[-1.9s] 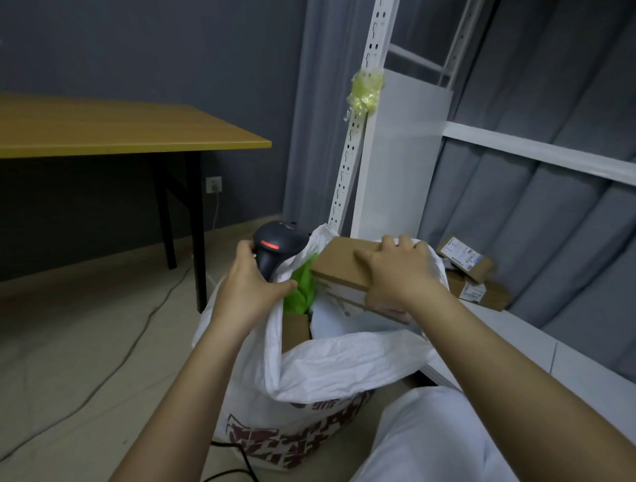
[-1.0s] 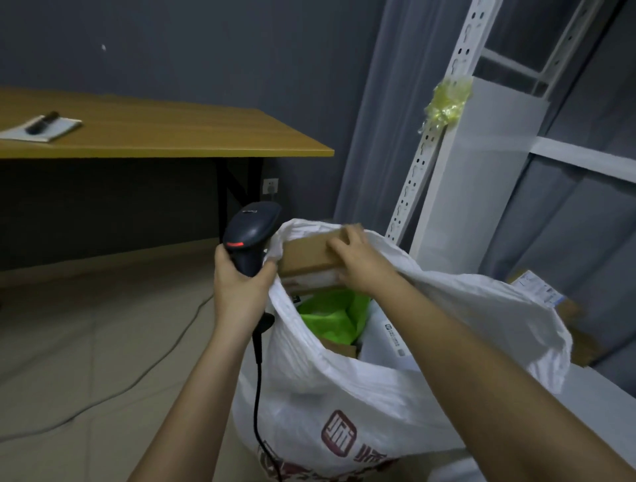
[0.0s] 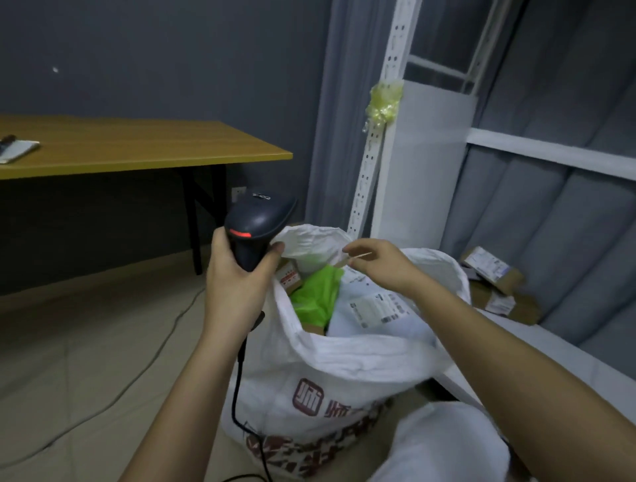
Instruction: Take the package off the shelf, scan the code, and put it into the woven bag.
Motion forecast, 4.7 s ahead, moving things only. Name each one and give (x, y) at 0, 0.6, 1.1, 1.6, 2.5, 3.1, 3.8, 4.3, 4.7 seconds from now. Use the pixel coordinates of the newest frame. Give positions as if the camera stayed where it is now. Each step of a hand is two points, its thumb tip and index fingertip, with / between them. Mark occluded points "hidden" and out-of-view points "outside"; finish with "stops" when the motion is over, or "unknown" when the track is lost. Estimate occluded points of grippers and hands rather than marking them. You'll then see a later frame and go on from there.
black barcode scanner: (254, 231) (557, 289) (516, 310) (483, 285) (480, 280) (529, 303) (509, 313) (527, 348) (531, 361)
cardboard box with white and blue label: (492, 269) (492, 269) (492, 269) (492, 269) (524, 293) (593, 349) (583, 348) (566, 382) (573, 389)
white woven bag: (333, 368) (410, 324) stops
left hand: (280, 242)/(256, 229) (580, 309)/(547, 285) (528, 320)/(511, 311) (491, 292)/(479, 288) (489, 284)/(477, 279) (545, 310)/(521, 295) (524, 324)/(507, 309) (533, 362)/(524, 346) (534, 374)/(527, 355)
right hand: (347, 263)/(341, 254) (585, 327)/(580, 315) (572, 360)/(569, 354) (514, 301)/(525, 292) (517, 323)/(553, 311) (608, 393)/outside (626, 371)/outside (601, 383)/(625, 382) (607, 390)/(631, 389)

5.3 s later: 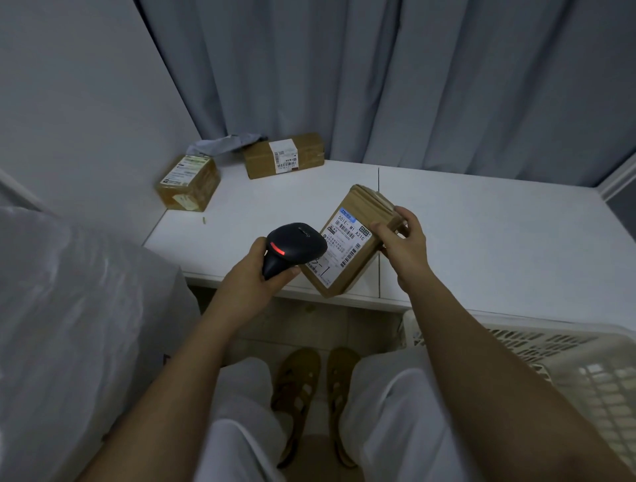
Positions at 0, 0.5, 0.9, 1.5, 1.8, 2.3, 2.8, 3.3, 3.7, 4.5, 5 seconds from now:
black barcode scanner: (291, 249) (268, 215) hidden hidden hidden outside (281, 204) (289, 191) (263, 173) (339, 169) (457, 131)
cardboard box with white and blue label: (350, 240) (332, 208) hidden hidden hidden hidden hidden hidden hidden hidden hidden
small taped box with yellowish label: (188, 182) (188, 182) (188, 182) (188, 182) (188, 182) (188, 182) (188, 182) (188, 182) (190, 176) (284, 172) (346, 154)
left hand: (296, 267)/(283, 242) (288, 237)/(262, 209) unknown
right hand: (375, 224)/(393, 206) (362, 205)/(390, 194) (237, 21)/(323, 20) unknown

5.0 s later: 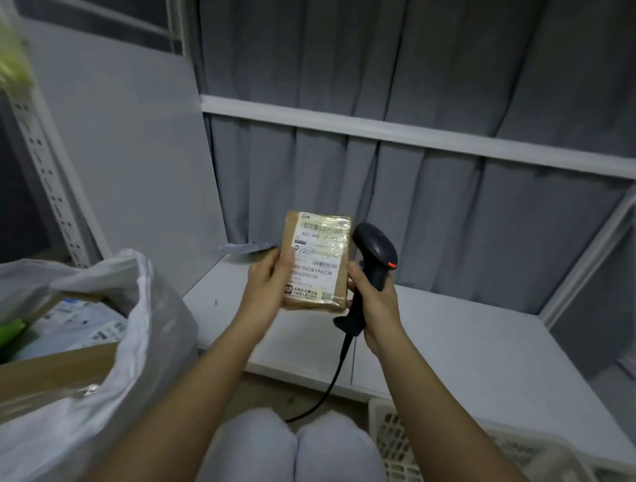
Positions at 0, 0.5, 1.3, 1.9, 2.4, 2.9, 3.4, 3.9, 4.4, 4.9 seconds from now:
black barcode scanner: (375, 257) (341, 230) (281, 257) (200, 244) (104, 251) (115, 260) (73, 248) (173, 250) (324, 241) (312, 253)
cardboard box with white and blue label: (55, 378) (55, 378) (55, 378) (55, 378) (55, 378) (55, 378) (1, 412) outside stops
small taped box with yellowish label: (317, 260) (246, 233) (165, 201) outside outside outside outside stops
white woven bag: (99, 393) (99, 393) (99, 393) (99, 393) (75, 446) (77, 466) (81, 469) (59, 367) stops
left hand: (302, 248)/(297, 251) (230, 231)/(192, 205) (167, 210)/(120, 183) (3, 186)/outside outside outside (29, 413)/(42, 349) (51, 336)/(66, 316) (257, 219)/(259, 218) (257, 261)/(253, 255)
right hand: (344, 265)/(356, 259) (315, 240)/(319, 238) (249, 293)/(265, 299) (165, 276)/(184, 279) (102, 295)/(108, 276) (96, 302)/(105, 282) (55, 289)/(66, 267) (140, 277)/(154, 271) (307, 253)/(309, 251) (301, 262)/(303, 260)

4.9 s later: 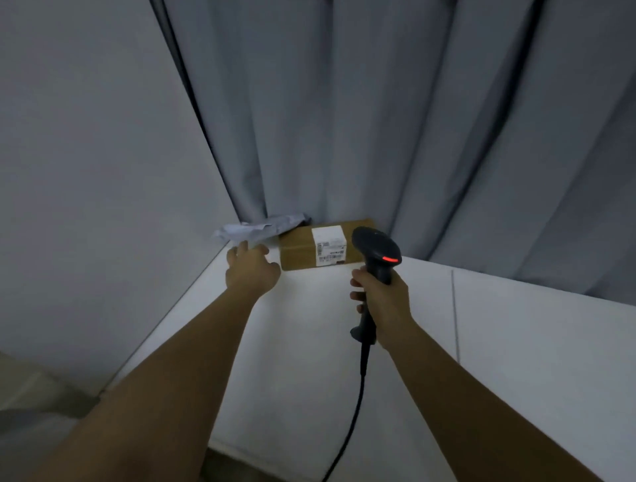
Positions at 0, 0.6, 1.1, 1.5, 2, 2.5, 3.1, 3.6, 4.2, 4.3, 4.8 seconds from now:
black barcode scanner: (377, 255) (356, 251) (449, 181) hidden hidden hidden hidden hidden hidden hidden (491, 433)
gray plastic mailer: (262, 229) (273, 216) (270, 279) hidden hidden hidden hidden hidden hidden hidden hidden
white woven bag: (35, 437) (35, 437) (35, 437) (35, 437) (35, 437) (35, 437) (35, 437) (35, 437) outside outside (37, 455)
left hand: (271, 265)/(265, 250) (247, 206)/(246, 190) (196, 149)/(228, 121) unknown
right hand: (354, 274)/(358, 271) (335, 268)/(338, 264) (357, 254)/(386, 230) unknown

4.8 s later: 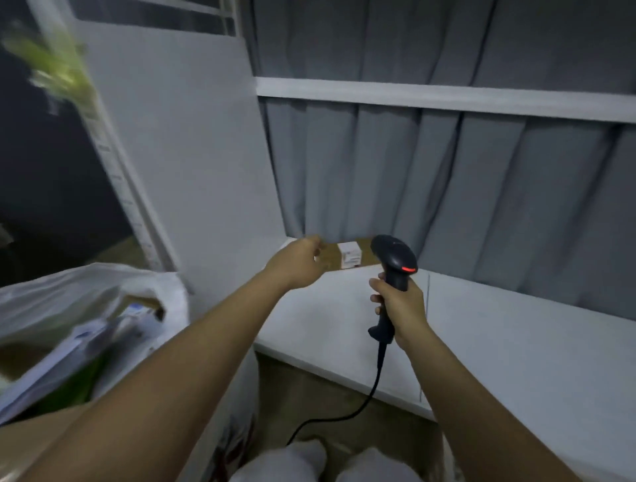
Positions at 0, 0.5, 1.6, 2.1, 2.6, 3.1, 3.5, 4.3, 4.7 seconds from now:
black barcode scanner: (395, 263) (385, 263) (391, 310) (392, 316) (391, 321) (412, 315) (426, 318) (392, 333) (392, 332)
long narrow cardboard box: (348, 254) (353, 249) (356, 303) (331, 282) (319, 306) (330, 309) (350, 326) (348, 306) (347, 305)
left hand: (328, 259)/(324, 248) (333, 263)/(323, 250) (356, 312)/(327, 306) (337, 304)/(335, 297) (317, 307)/(298, 300) (300, 297)/(269, 291) (307, 311)/(292, 304) (310, 310)/(303, 305) (309, 309)/(302, 305)
right hand: (371, 281)/(377, 277) (374, 268)/(377, 272) (379, 311)/(380, 317) (367, 320)/(373, 321) (365, 336)/(377, 326) (378, 325)/(394, 316) (404, 332)/(416, 324) (375, 345)/(385, 348) (376, 346)/(386, 352)

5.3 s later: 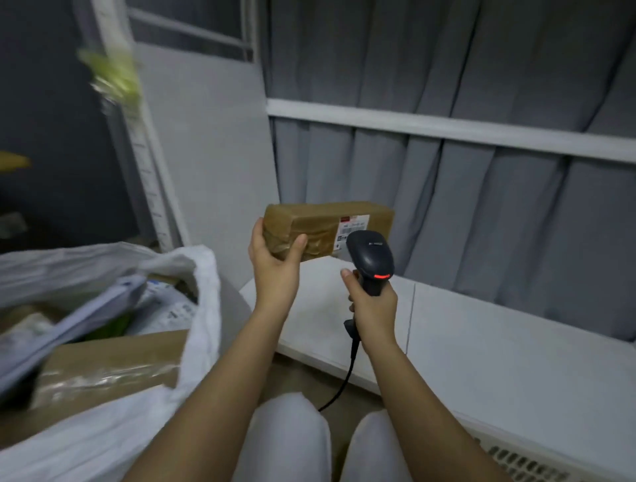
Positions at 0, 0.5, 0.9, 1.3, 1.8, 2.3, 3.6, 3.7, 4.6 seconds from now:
black barcode scanner: (371, 263) (196, 225) (199, 242) (228, 244) (226, 238) (219, 242) (162, 173) (161, 167) outside
long narrow cardboard box: (328, 229) (39, 194) (65, 263) (155, 296) (168, 302) (143, 287) stops
white woven bag: (114, 403) (114, 403) (85, 453) (86, 439) (76, 444) (86, 446) (35, 354) (27, 359) outside
left hand: (302, 234)/(265, 215) outside outside (104, 324)/(79, 274) (87, 332)/(100, 296) (39, 284)/(39, 263) outside outside outside
right hand: (344, 272)/(351, 273) (164, 246)/(187, 253) (191, 277)/(215, 261) (208, 278)/(222, 259) (202, 270)/(214, 254) (197, 275)/(214, 257) (137, 197)/(156, 194) (132, 192)/(151, 189) outside

